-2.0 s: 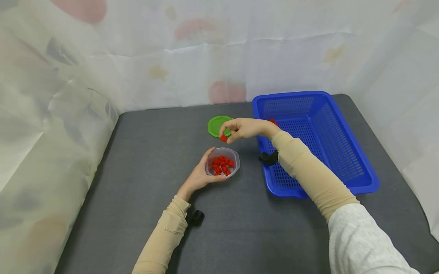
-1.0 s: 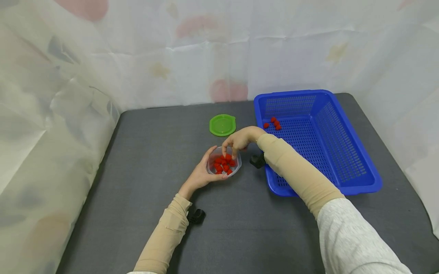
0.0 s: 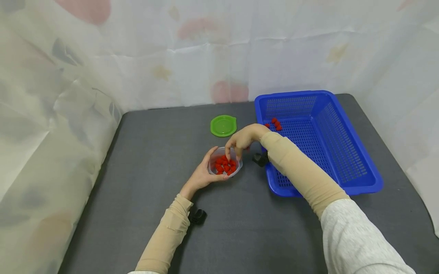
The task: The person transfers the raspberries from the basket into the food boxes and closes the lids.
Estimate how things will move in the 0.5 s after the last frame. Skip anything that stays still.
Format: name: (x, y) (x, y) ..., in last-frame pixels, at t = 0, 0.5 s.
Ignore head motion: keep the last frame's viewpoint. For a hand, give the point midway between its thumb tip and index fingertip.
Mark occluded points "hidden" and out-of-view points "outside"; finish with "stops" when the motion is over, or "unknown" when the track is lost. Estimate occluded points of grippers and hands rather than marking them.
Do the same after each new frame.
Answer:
right hand: (228, 160) (229, 139)

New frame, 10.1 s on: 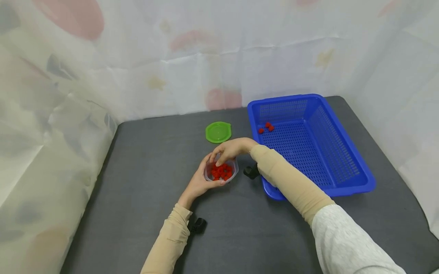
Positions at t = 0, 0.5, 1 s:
right hand: (208, 165) (207, 164) (207, 151)

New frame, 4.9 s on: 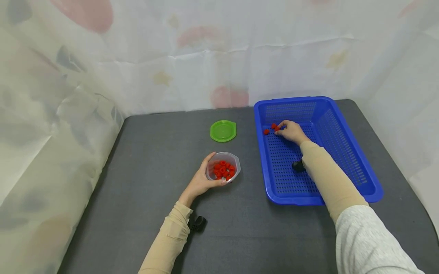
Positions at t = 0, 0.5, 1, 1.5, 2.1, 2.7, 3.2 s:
red raspberry: (277, 129) (278, 125) (276, 120) (271, 115) (256, 112) (244, 113) (232, 123)
right hand: (273, 131) (273, 128) (271, 122) (266, 116) (252, 113) (240, 114) (228, 124)

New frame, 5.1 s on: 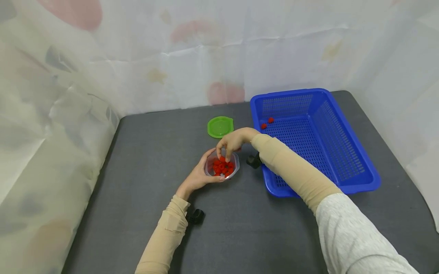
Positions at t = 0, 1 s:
right hand: (218, 160) (213, 145)

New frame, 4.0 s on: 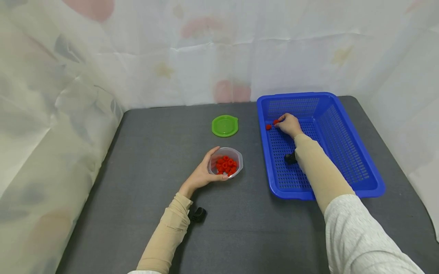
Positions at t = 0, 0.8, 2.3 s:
red raspberry: (276, 122) (278, 119) (256, 106)
right hand: (274, 123) (275, 119) (252, 107)

